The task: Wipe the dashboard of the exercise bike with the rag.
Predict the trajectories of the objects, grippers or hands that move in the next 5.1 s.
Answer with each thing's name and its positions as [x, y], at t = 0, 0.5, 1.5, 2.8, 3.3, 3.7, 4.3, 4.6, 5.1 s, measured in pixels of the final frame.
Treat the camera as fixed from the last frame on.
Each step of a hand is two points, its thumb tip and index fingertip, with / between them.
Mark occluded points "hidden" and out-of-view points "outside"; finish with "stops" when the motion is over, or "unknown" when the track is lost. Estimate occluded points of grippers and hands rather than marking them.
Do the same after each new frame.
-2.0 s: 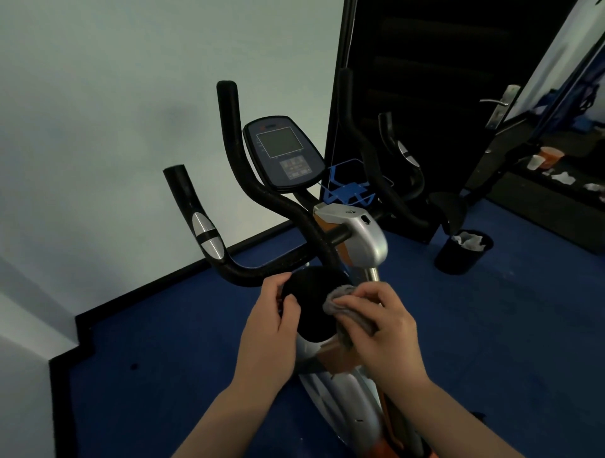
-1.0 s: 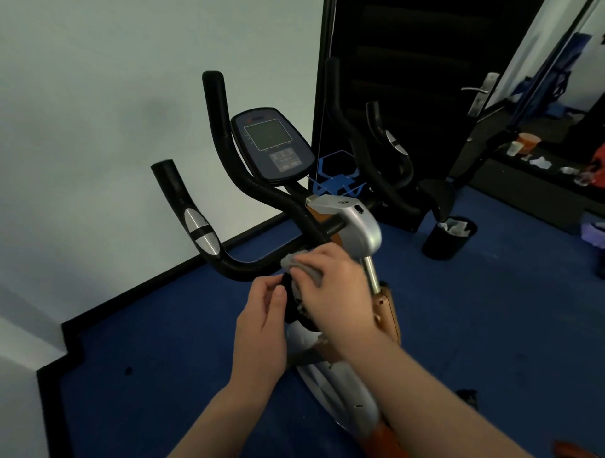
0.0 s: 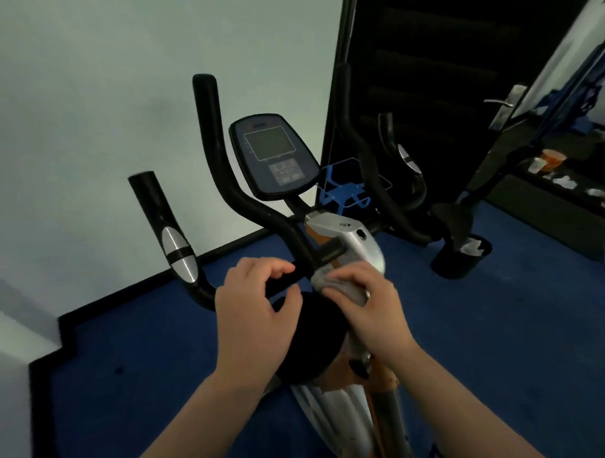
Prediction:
gray rag: [337, 283] [340, 287] [337, 286] [285, 222] [260, 210] [248, 190] [220, 158] [228, 74] [223, 131]
left hand: [295, 287]/[297, 269] [288, 281]/[288, 262] [288, 279]/[286, 259] [206, 247]/[202, 227] [205, 242]/[203, 221] [172, 181]/[174, 167] [170, 190]/[171, 166] stops
right hand: [326, 292]/[326, 280] [328, 295]/[326, 285] [326, 292]/[321, 277] [280, 233]/[271, 216] [254, 215]/[245, 202] [240, 194]/[236, 179] [211, 159]/[206, 153] [220, 70]/[214, 52] [218, 116]/[218, 124]

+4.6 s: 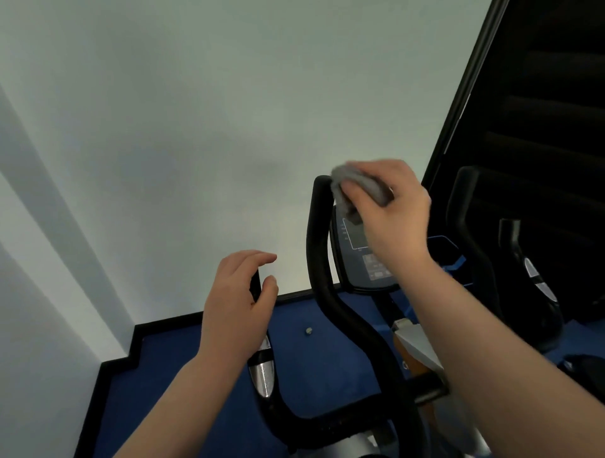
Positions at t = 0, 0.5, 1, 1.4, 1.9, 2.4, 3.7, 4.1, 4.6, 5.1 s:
gray rag: [355, 187] [333, 231] [327, 237] [314, 258] [362, 326] [434, 446] [436, 369] [433, 372] [439, 367] [446, 396]
left hand: [267, 278]/[277, 257] [269, 281]/[278, 255] [269, 292]/[269, 254] [269, 292]/[265, 252] [394, 444]/[397, 417] [369, 431]/[383, 415] [375, 434]/[386, 417] stops
right hand: [349, 182]/[348, 167] [331, 217]/[329, 224] [324, 230]/[319, 225] [312, 265]/[309, 255] [358, 339]/[346, 324] outside/[413, 439] [434, 367]/[424, 359] [424, 374]/[422, 367] [436, 369]/[430, 371] [427, 368]/[418, 363]

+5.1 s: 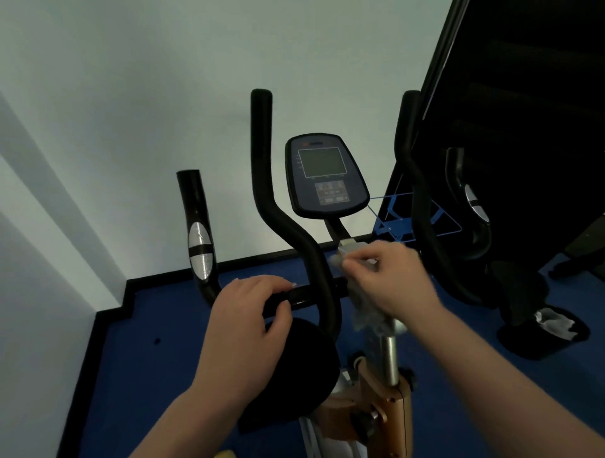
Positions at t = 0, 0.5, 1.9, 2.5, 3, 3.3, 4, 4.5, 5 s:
gray rag: [357, 279] [289, 303] [220, 297] [202, 268] [195, 189] [185, 211] [202, 262] [196, 280] [218, 248]
left hand: [287, 299]/[297, 284] [219, 297]/[223, 271] [199, 256]/[206, 241] [178, 176]/[205, 161] [161, 178]/[193, 159] [160, 196]/[190, 163] [177, 241]/[216, 232] [183, 238]/[214, 232] [190, 224]/[216, 220]
right hand: [343, 257]/[338, 256] [302, 308]/[287, 307] [212, 306]/[215, 293] [187, 286]/[202, 263] [189, 189]/[195, 190] [184, 227]/[193, 205] [200, 282]/[211, 258] [195, 295]/[203, 266] [219, 248]/[221, 242]

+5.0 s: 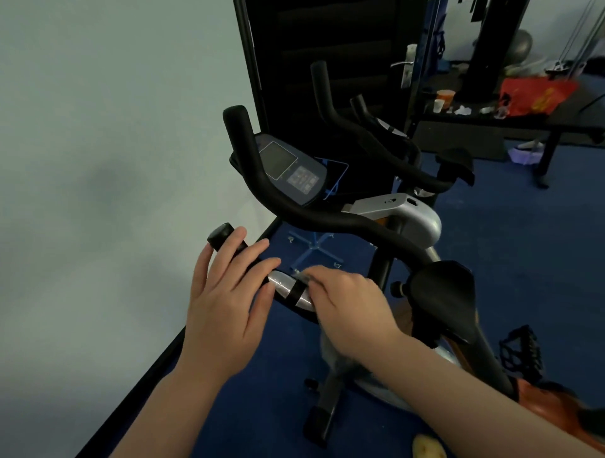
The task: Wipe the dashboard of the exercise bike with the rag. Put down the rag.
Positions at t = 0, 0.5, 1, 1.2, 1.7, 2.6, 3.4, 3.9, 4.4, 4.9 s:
gray rag: [304, 278] [346, 281] [358, 264] [358, 262] [357, 279] [313, 298] [247, 257] [415, 309] outside outside
left hand: [266, 277]/[274, 258] [294, 284]/[309, 271] [295, 288]/[307, 274] [295, 289]/[307, 275] [295, 289]/[308, 274] [270, 283]/[261, 243] [220, 266]/[219, 221] [332, 326]/[331, 273] outside outside
right hand: [311, 274]/[296, 273] [355, 293]/[349, 265] [362, 287]/[371, 255] [363, 284]/[372, 242] [356, 289]/[364, 254] [321, 312]/[303, 277] [230, 253]/[231, 237] [388, 327]/[390, 263] outside outside

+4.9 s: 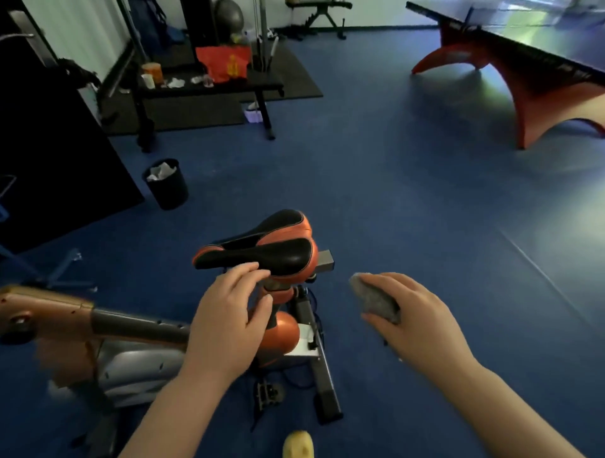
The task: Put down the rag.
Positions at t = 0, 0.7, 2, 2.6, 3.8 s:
gray rag: [375, 298] [388, 146] [197, 74] [71, 88] outside
left hand: [267, 296]/[268, 273] [344, 172]/[333, 164] [179, 102]/[164, 102] [48, 114]/[33, 116] outside
right hand: [364, 316]/[358, 278] [390, 156]/[376, 139] [200, 80]/[185, 71] [74, 93]/[55, 88] outside

